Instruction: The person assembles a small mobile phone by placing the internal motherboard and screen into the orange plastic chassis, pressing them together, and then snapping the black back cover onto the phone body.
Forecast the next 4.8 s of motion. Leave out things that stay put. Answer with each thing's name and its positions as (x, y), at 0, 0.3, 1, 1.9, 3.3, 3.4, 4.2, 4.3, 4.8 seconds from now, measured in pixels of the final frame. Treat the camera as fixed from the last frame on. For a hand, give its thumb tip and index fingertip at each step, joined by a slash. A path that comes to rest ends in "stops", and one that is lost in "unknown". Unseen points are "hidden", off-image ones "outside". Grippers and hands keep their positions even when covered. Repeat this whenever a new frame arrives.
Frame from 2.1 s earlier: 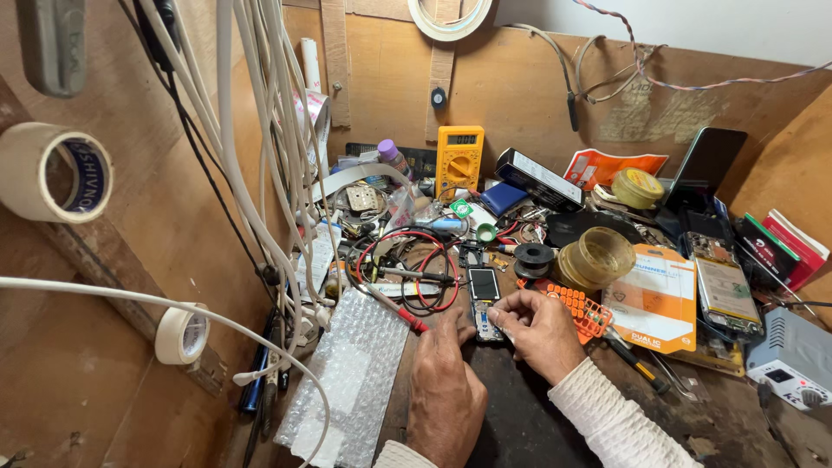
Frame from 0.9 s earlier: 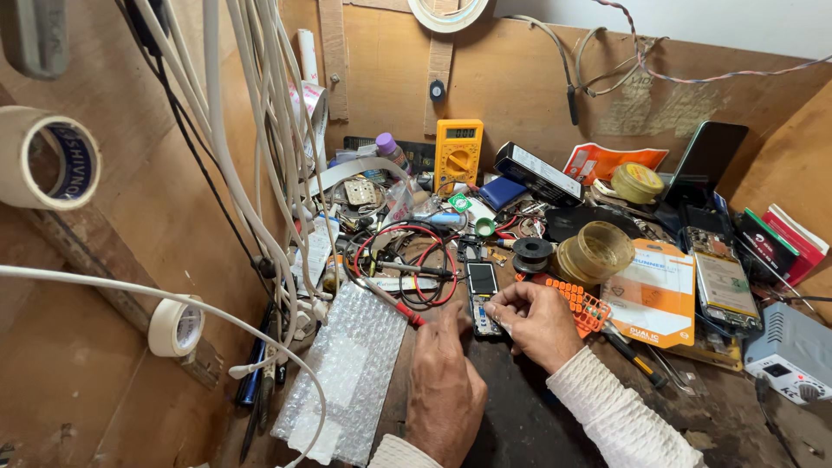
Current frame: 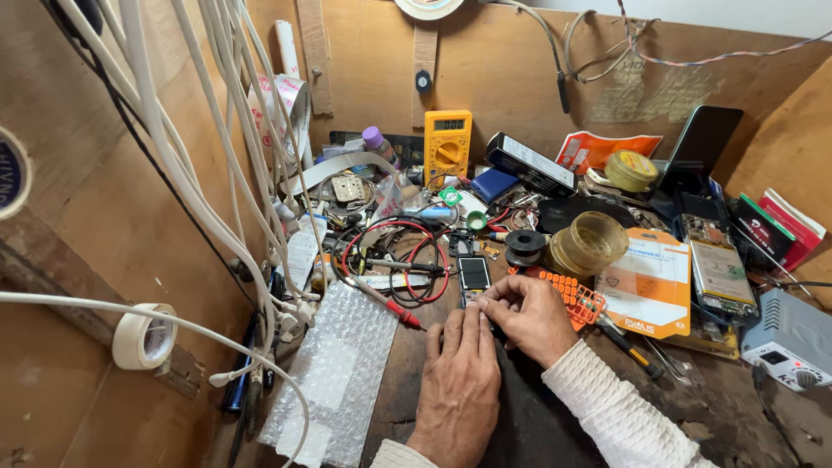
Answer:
left hand: (485, 360)/(474, 307) (486, 361)/(476, 310) (485, 356)/(479, 306) (468, 351)/(483, 298) (473, 351)/(479, 300) (472, 349)/(480, 301) (468, 346)/(485, 301) (471, 350)/(484, 301) (477, 354)/(485, 303)
right hand: (483, 301)/(487, 302) (484, 301)/(496, 287) (506, 323)/(501, 295) (519, 327)/(503, 288) (518, 323)/(516, 301) (521, 320)/(521, 290) (475, 343)/(496, 287) (474, 344)/(494, 282) (483, 347)/(495, 294)

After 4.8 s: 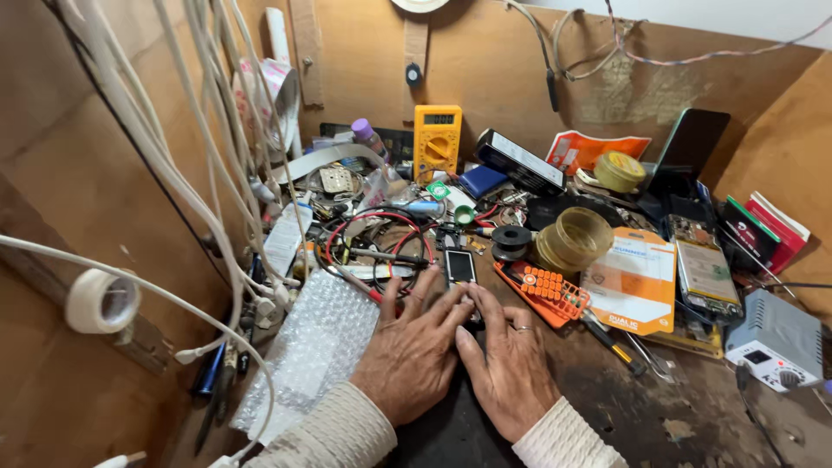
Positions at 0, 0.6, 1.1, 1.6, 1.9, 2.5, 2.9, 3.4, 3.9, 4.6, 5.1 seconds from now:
left hand: (456, 345)/(465, 294) (450, 348)/(464, 299) (452, 348)/(454, 299) (459, 349)/(451, 301) (460, 348)/(454, 299) (454, 353)/(460, 299) (462, 368)/(468, 309) (454, 355)/(453, 300) (450, 338)/(451, 313) (454, 316)/(451, 306) (458, 318)/(457, 296)
right hand: (462, 338)/(475, 286) (466, 332)/(476, 282) (463, 332)/(474, 285) (462, 332)/(477, 278) (463, 331)/(479, 277) (471, 340)/(490, 277) (463, 348)/(484, 292) (457, 363)/(493, 296) (461, 352)/(481, 297) (503, 317)/(508, 285) (507, 321)/(507, 299)

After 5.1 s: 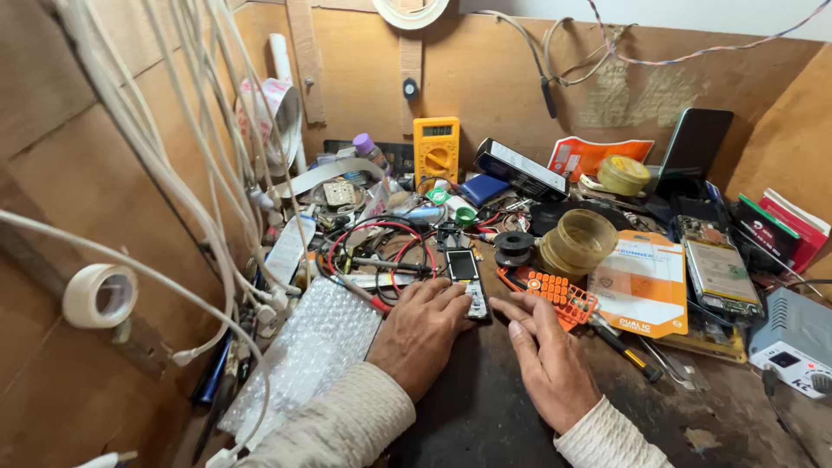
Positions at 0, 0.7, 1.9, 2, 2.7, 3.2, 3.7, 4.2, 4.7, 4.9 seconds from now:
left hand: (467, 322)/(465, 299) (474, 328)/(473, 291) (470, 345)/(472, 288) (470, 344)/(469, 287) (471, 343)/(467, 285) (467, 351)/(465, 292) (465, 349)/(459, 287) (466, 349)/(469, 286) (469, 353)/(468, 287) (471, 354)/(472, 291)
right hand: (517, 323)/(517, 302) (507, 325)/(505, 295) (474, 336)/(499, 277) (471, 336)/(496, 275) (469, 330)/(487, 274) (464, 333)/(487, 274) (460, 337)/(486, 276) (465, 332)/(491, 271) stops

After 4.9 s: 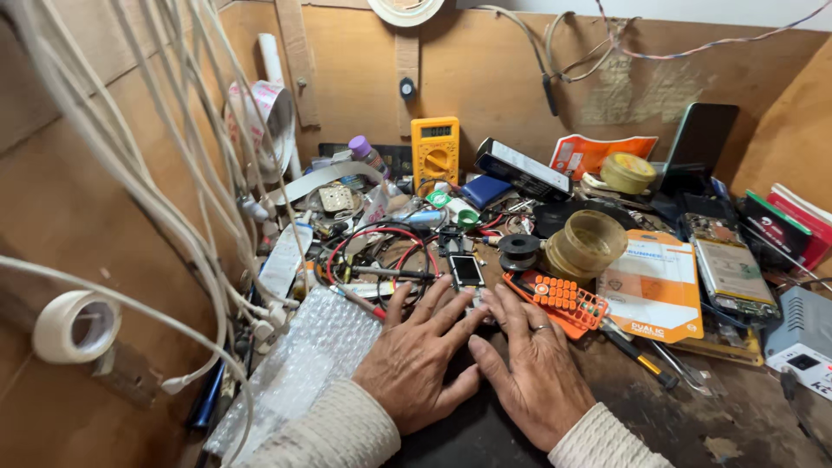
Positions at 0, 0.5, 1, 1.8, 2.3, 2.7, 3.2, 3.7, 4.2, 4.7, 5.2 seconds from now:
orange phone front housing: (564, 298) (564, 298) (564, 298) (564, 298) (564, 298) (564, 298) (564, 298) (564, 298) (564, 298) (550, 293) (524, 321)
orange rubber keypad: (555, 292) (555, 292) (555, 292) (555, 292) (555, 292) (555, 292) (555, 292) (555, 292) (555, 292) (550, 291) (527, 319)
left hand: (478, 373)/(478, 304) (475, 375)/(478, 311) (478, 373)/(479, 311) (475, 383)/(475, 316) (479, 383)/(476, 318) (480, 385)/(475, 324) (477, 383)/(472, 324) (479, 385)/(476, 322) (505, 365)/(486, 308) (521, 347)/(508, 319) (507, 304)/(518, 311)
right hand: (477, 345)/(501, 287) (475, 351)/(494, 292) (481, 344)/(497, 297) (474, 346)/(497, 289) (472, 342)/(496, 281) (475, 338)/(499, 285) (473, 338)/(495, 293) (475, 343)/(494, 298) (568, 308)/(590, 298) (537, 304)/(570, 299) (536, 316)/(529, 308)

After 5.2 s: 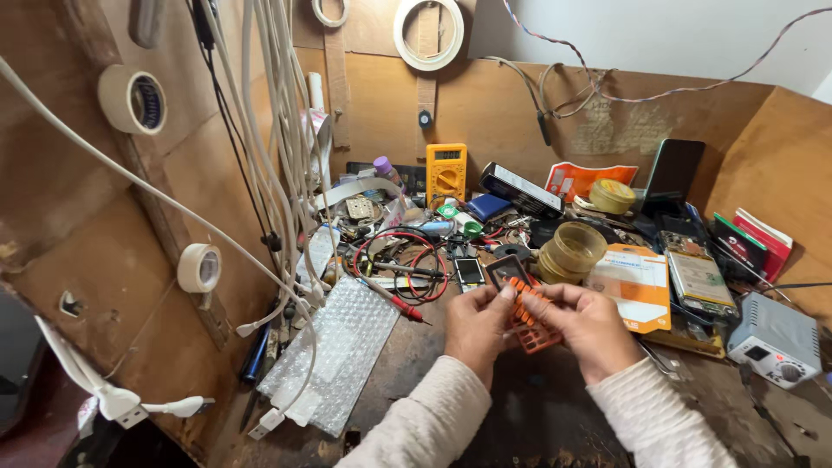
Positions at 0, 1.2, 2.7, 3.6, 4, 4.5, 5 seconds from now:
orange phone front housing: (523, 304) (470, 294) (486, 271) (513, 267) (509, 268) (509, 276) (513, 260)
orange rubber keypad: (525, 303) (523, 290) (491, 289) (517, 291) (514, 291) (512, 300) (514, 282)
left hand: (509, 289)/(518, 297) (437, 255)/(467, 272) (468, 259)/(486, 249) (501, 278)/(501, 277) (497, 277)/(499, 277) (495, 281)/(499, 282) (501, 284)/(503, 282)
right hand: (533, 299)/(527, 295) (540, 297)/(532, 286) (494, 302)/(500, 288) (539, 279)/(527, 280) (536, 277)/(526, 277) (528, 282)/(520, 283) (534, 285)/(526, 284)

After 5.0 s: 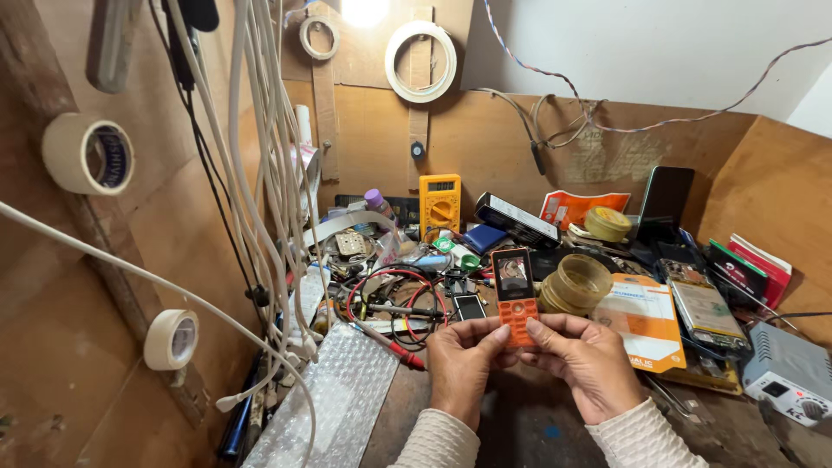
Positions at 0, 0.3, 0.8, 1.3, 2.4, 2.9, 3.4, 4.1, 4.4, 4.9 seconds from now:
orange phone front housing: (516, 299) (518, 297) (513, 303) (508, 300) (500, 305) (493, 310) (489, 312) (511, 301) (511, 312) (526, 311)
orange rubber keypad: (519, 322) (519, 320) (518, 327) (516, 323) (515, 328) (509, 326) (501, 329) (520, 321) (516, 335) (527, 336)
left hand: (505, 325)/(506, 322) (504, 322)/(505, 318) (499, 320)/(500, 316) (500, 319)/(500, 314) (495, 314)/(494, 314) (470, 293)/(499, 290) (467, 301)/(495, 284) (512, 317)/(515, 333) (509, 324)/(510, 330) (519, 334)/(518, 327)
right hand: (539, 325)/(529, 322) (541, 323)/(531, 321) (537, 317)/(528, 317) (540, 316)/(531, 315) (535, 330)/(530, 327) (512, 354)/(516, 332) (497, 363)/(487, 334) (530, 333)/(530, 334) (523, 335)/(518, 331) (529, 322)/(528, 314)

